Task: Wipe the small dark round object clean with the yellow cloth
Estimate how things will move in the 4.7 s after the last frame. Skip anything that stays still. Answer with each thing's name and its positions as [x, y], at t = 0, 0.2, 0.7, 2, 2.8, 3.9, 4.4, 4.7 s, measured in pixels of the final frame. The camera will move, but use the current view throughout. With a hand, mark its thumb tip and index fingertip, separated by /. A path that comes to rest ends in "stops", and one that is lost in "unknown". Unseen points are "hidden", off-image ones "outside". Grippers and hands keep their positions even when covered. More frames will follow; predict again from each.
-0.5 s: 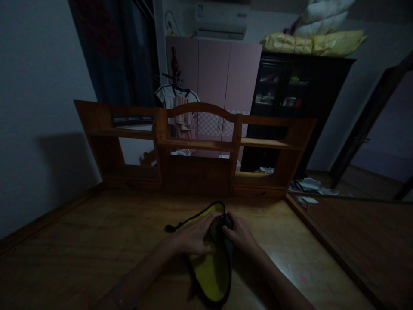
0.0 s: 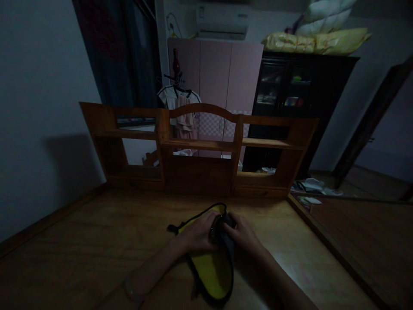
yellow cloth with black trim: [209, 257] [210, 256] [211, 256] [211, 248] [209, 249] [213, 241] stops
left hand: [220, 249]/[225, 218] [221, 250]/[227, 219] [221, 252]/[227, 220] [221, 237]/[220, 207] [221, 242]/[225, 212] [226, 250]/[225, 212] [227, 249]/[224, 213] [226, 243]/[220, 212]
right hand: [224, 224]/[225, 223] [225, 226]/[226, 225] [228, 227]/[225, 224] [225, 219]/[222, 218] [225, 224]/[221, 213] [227, 219]/[224, 218] stops

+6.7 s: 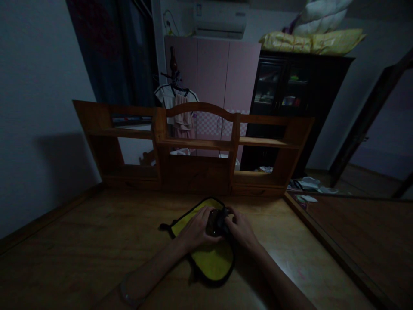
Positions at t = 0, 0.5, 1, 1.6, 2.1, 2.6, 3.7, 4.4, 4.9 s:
left hand: [222, 239]/[218, 210] [223, 242]/[218, 210] [224, 246]/[223, 213] [224, 249]/[224, 215] [222, 237]/[218, 209] stops
right hand: [227, 218]/[224, 208] [223, 220]/[224, 219] [223, 223]/[221, 221] [224, 227]/[219, 218] [224, 221]/[218, 212] [221, 218]/[227, 214] [222, 218]/[224, 219] stops

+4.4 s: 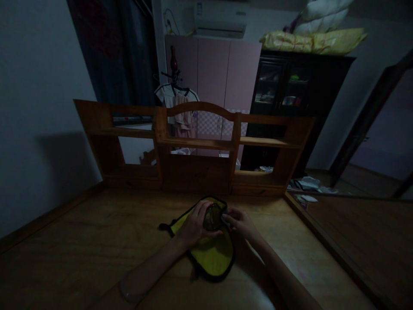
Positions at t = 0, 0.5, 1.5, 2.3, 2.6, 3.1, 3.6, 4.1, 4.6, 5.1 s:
left hand: [220, 233]/[215, 205] [221, 234]/[216, 206] [221, 234]/[213, 204] [221, 242]/[217, 206] [221, 237]/[218, 205] [220, 237]/[219, 207] [219, 239]/[219, 208] [218, 235]/[216, 205] stops

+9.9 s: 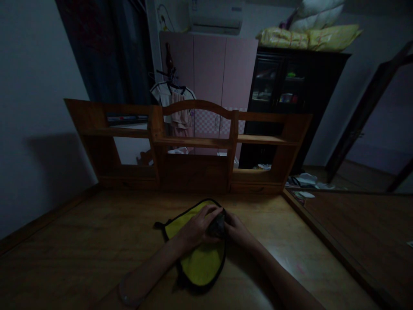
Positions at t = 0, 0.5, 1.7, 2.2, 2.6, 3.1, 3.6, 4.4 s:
yellow cloth with black trim: [198, 245] [198, 245] [198, 247] [199, 244] [202, 244] [204, 243] [205, 244] [209, 240]
right hand: [219, 221]/[215, 211] [219, 220]/[214, 213] [219, 222]/[214, 215] [217, 222]/[216, 213] [221, 220]/[219, 216] [223, 220]/[224, 218] stops

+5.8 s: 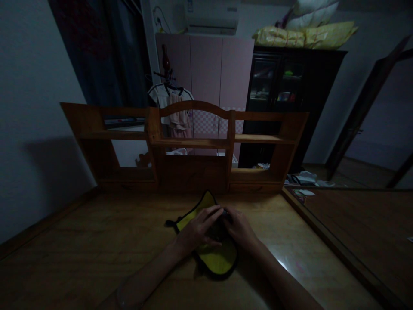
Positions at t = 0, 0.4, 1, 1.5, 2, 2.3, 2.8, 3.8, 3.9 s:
yellow cloth with black trim: [210, 238] [210, 238] [209, 238] [209, 238] [210, 238] [209, 238] [204, 245] [207, 237] [208, 238]
left hand: [221, 246]/[222, 213] [221, 246]/[222, 216] [223, 247]/[223, 213] [221, 243]/[222, 212] [221, 243]/[220, 210] [221, 240]/[219, 210] [218, 236]/[216, 210] [217, 241]/[221, 210] [217, 240]/[220, 210]

